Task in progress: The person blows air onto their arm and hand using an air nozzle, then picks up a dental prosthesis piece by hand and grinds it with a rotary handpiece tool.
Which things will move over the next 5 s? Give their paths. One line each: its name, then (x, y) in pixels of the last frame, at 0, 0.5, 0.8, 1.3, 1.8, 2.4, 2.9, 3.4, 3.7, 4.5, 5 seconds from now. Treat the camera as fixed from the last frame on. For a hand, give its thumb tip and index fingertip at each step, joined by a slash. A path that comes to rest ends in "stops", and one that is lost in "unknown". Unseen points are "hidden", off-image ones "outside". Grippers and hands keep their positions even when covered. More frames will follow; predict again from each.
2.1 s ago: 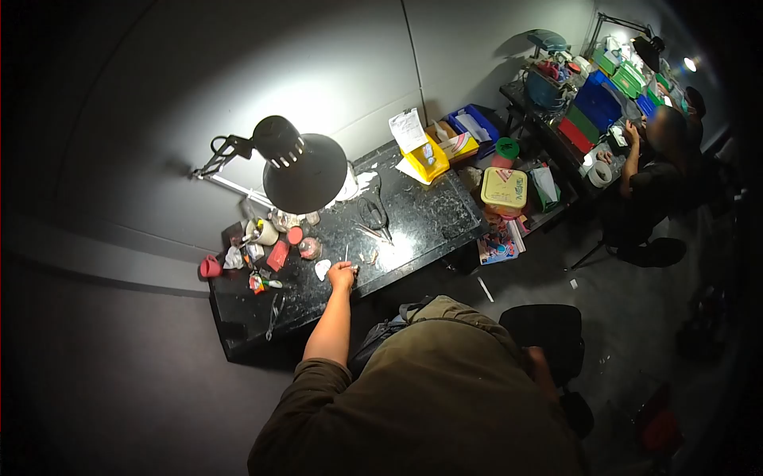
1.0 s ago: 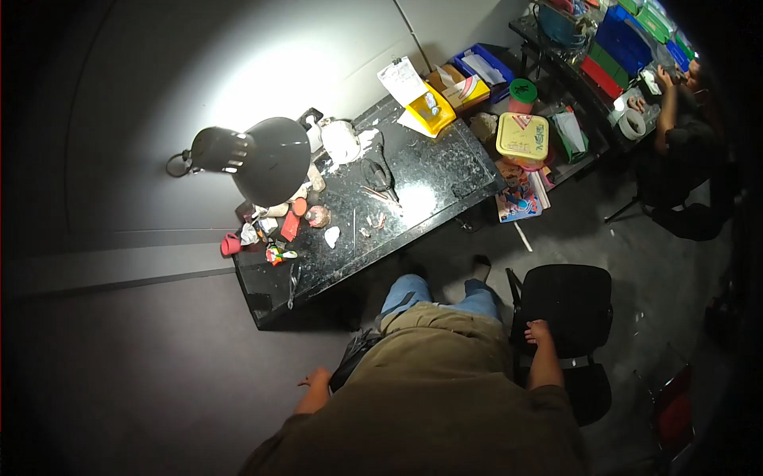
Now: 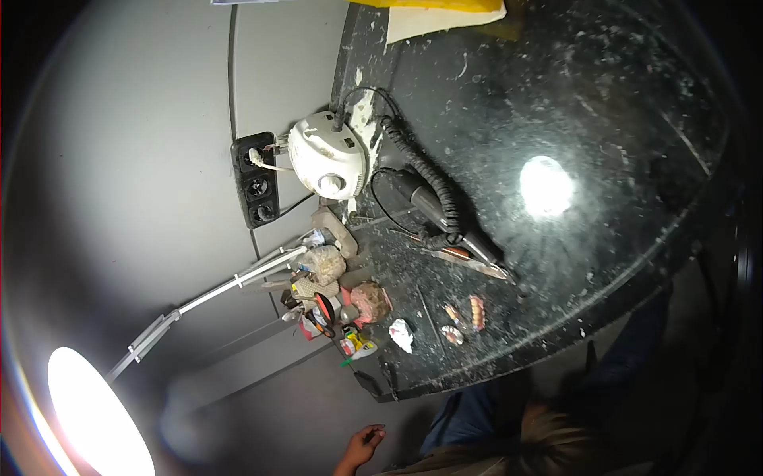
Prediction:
metal air blow gun with long nozzle: hidden hidden hidden hidden hidden hidden hidden (732, 260) outside (446, 456) (462, 469)
left hand: (383, 432)/(383, 428) (393, 415)/(393, 411) (398, 416)/(398, 411) (409, 421)/(411, 413) (435, 398)/(438, 397) (443, 415)/(448, 411) (366, 422)/(383, 414) (380, 414)/(385, 409) (415, 415)/(423, 410) (449, 386)/(452, 389) (448, 386)/(451, 388)
right hand: (517, 408)/(523, 390) (523, 381)/(527, 366) (532, 369)/(537, 354) (547, 350)/(551, 335) (537, 300)/(540, 285) (612, 306)/(625, 289) (679, 249)/(685, 211) unknown

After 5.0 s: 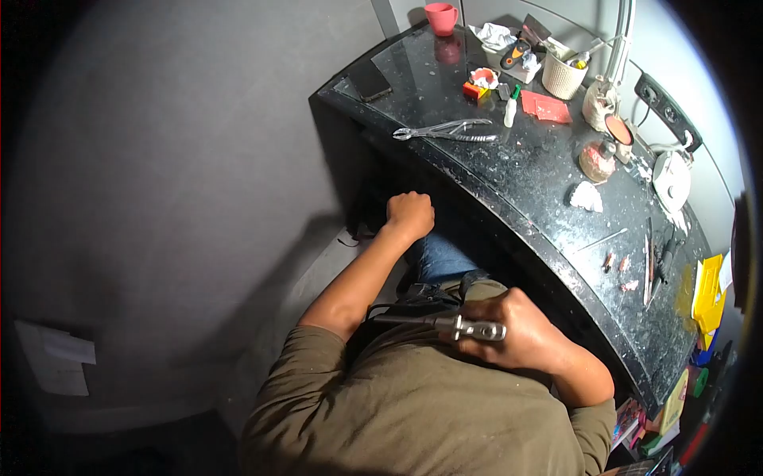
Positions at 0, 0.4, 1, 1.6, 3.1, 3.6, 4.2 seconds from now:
metal air blow gun with long nozzle: (467, 328) (490, 298) (499, 294) (503, 259) (450, 310) (441, 299) (431, 295)
left hand: (434, 213)/(420, 214) (434, 214)/(423, 199) (433, 235)/(434, 207) (444, 252)/(463, 228) (391, 201)/(413, 195) (387, 201)/(407, 196) (413, 227)/(409, 221)
right hand: (469, 328)/(471, 307) (484, 315)/(483, 300) (501, 291)/(505, 280) (501, 265)/(505, 259) (460, 307)/(459, 294) (447, 308)/(448, 298) (433, 305)/(435, 295)

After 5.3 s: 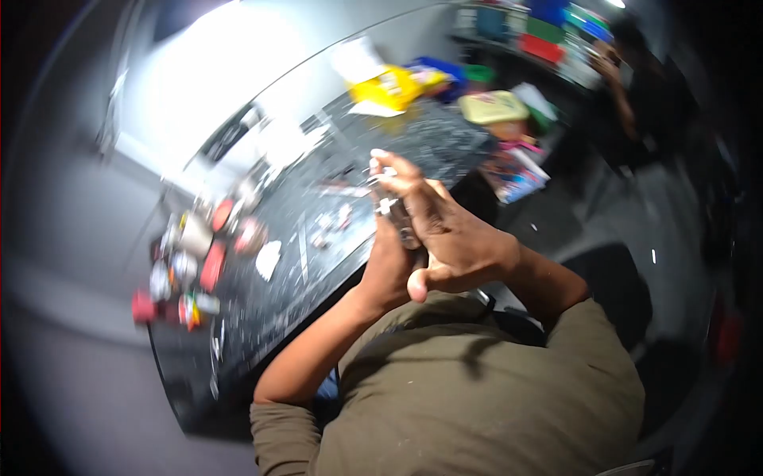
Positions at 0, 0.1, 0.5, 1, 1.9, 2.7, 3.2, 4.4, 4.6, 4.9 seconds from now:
metal air blow gun with long nozzle: (390, 212) (426, 195) (495, 245) (511, 259) (488, 258) (487, 269) (488, 272) (483, 237) (484, 241) (485, 263)
left hand: (430, 244)/(395, 183) (460, 229)/(442, 173) (491, 268)/(502, 243) (496, 280)/(520, 268) (482, 266)/(483, 262) (479, 275)/(485, 271) (481, 278)/(482, 278) (476, 242)/(483, 234) (475, 243)/(482, 235) (480, 265)/(486, 262)
right hand: (402, 300)/(387, 181) (467, 265)/(457, 176) (551, 223)/(561, 204) (549, 241)/(555, 224) (517, 272)/(517, 263) (501, 284)/(500, 280) (496, 265)/(499, 250) (500, 260)/(503, 241) (505, 259)/(508, 238) (504, 258)/(513, 243)

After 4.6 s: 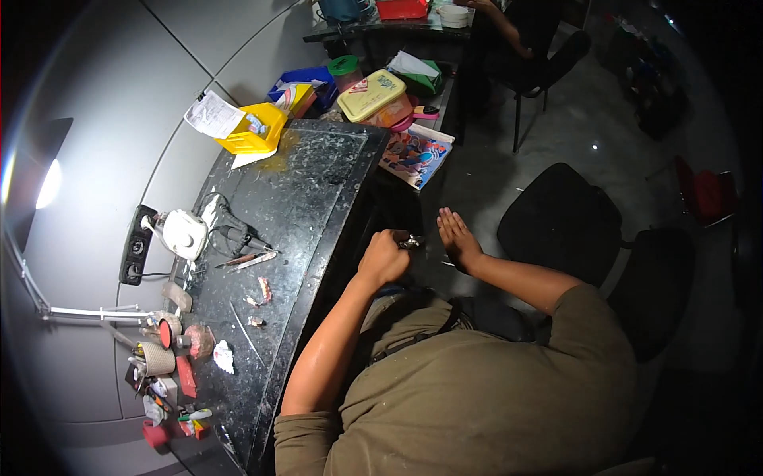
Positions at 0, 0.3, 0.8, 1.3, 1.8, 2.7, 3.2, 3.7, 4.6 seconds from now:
metal air blow gun with long nozzle: (411, 242) (421, 266) (425, 271) (430, 262) (436, 264) (416, 254) (421, 259) (431, 229) (392, 223)
left hand: (402, 249)/(407, 236) (416, 272)/(422, 264) (422, 276)/(425, 266) (424, 275)/(429, 262) (422, 278)/(426, 268) (407, 261)/(411, 246) (415, 272)/(421, 255) (443, 262)/(405, 220) (261, 301)/(252, 296)
right hand: (446, 240)/(439, 218) (444, 239)/(447, 219) (468, 211)/(441, 218) (463, 213)/(442, 216) (464, 212)/(443, 213) (473, 201)/(443, 201) (466, 209)/(438, 210) (432, 268)/(426, 254) (406, 238)/(398, 218)

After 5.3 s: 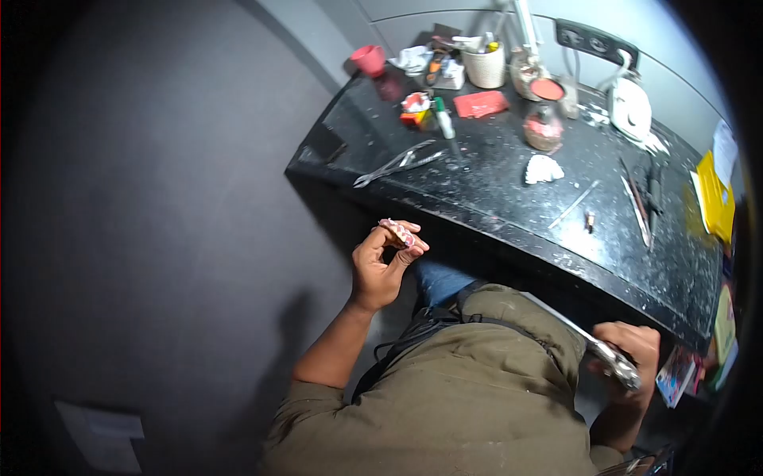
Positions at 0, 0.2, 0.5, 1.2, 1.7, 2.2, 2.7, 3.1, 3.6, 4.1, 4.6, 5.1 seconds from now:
metal air blow gun with long nozzle: (609, 356) (541, 327) (513, 322) (549, 312) (558, 332) (560, 331) (531, 324) (538, 313) (514, 310) (530, 329) (534, 319) (563, 323)
large U-shaped pink partial denture: (399, 233) (369, 258) (388, 269) (392, 259) (410, 261) (414, 260) (415, 250) (391, 235) (405, 242) (387, 251) stops
left hand: (423, 251)/(418, 243) (392, 267)/(387, 261) (402, 276)/(399, 275) (403, 281)/(406, 284) (427, 280)/(415, 282) (397, 259)/(409, 257) (402, 253)/(414, 255) (383, 238)/(397, 238) (394, 246)/(405, 245) (388, 241)/(395, 239) (395, 247)/(402, 229) (388, 252)/(393, 227)
right hand: (588, 373)/(602, 348) (539, 348)/(535, 319) (519, 337)/(503, 316) (534, 331)/(534, 301) (544, 346)/(546, 322) (532, 342)/(548, 314) (519, 333)/(528, 313) (525, 321)/(530, 303) (509, 325)/(511, 302) (521, 339)/(523, 324) (524, 329)/(523, 312) (544, 331)/(547, 314)

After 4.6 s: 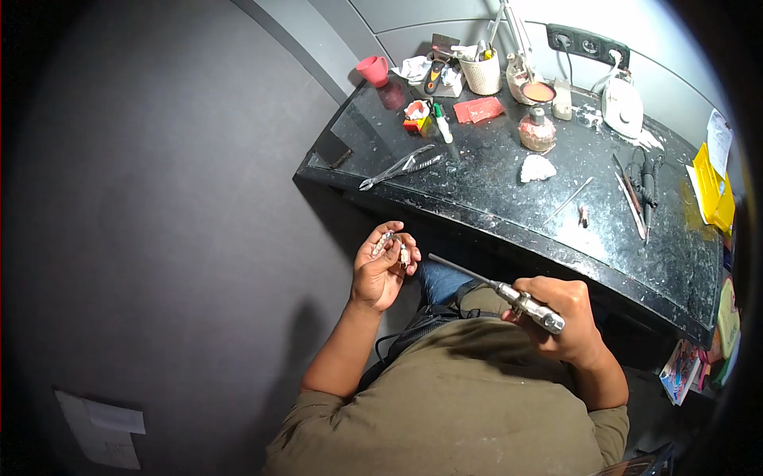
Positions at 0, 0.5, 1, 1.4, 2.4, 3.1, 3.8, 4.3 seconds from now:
metal air blow gun with long nozzle: (526, 303) (554, 306) (526, 315) (554, 301) (654, 317) (663, 330) (572, 322) (511, 289)
large U-shaped pink partial denture: (391, 248) (390, 250) (398, 260) (412, 259) (499, 197) stops
small pink denture piece: (584, 217) (584, 217) (584, 217) (584, 217) (584, 217) (584, 217) (421, 243) (402, 247)
left hand: (395, 240)/(401, 225) (389, 246)/(393, 224) (397, 255)/(397, 235) (419, 256)/(420, 241) (500, 195)/(496, 171) (574, 217)/(584, 189) (425, 252)/(425, 229) (402, 260)/(404, 238)
right hand: (517, 314)/(515, 296) (536, 315)/(538, 298) (516, 328)/(517, 316) (532, 314)/(538, 295) (638, 314)/(643, 305) (648, 324)/(652, 316) (556, 331)/(563, 318) (504, 303)/(504, 285)

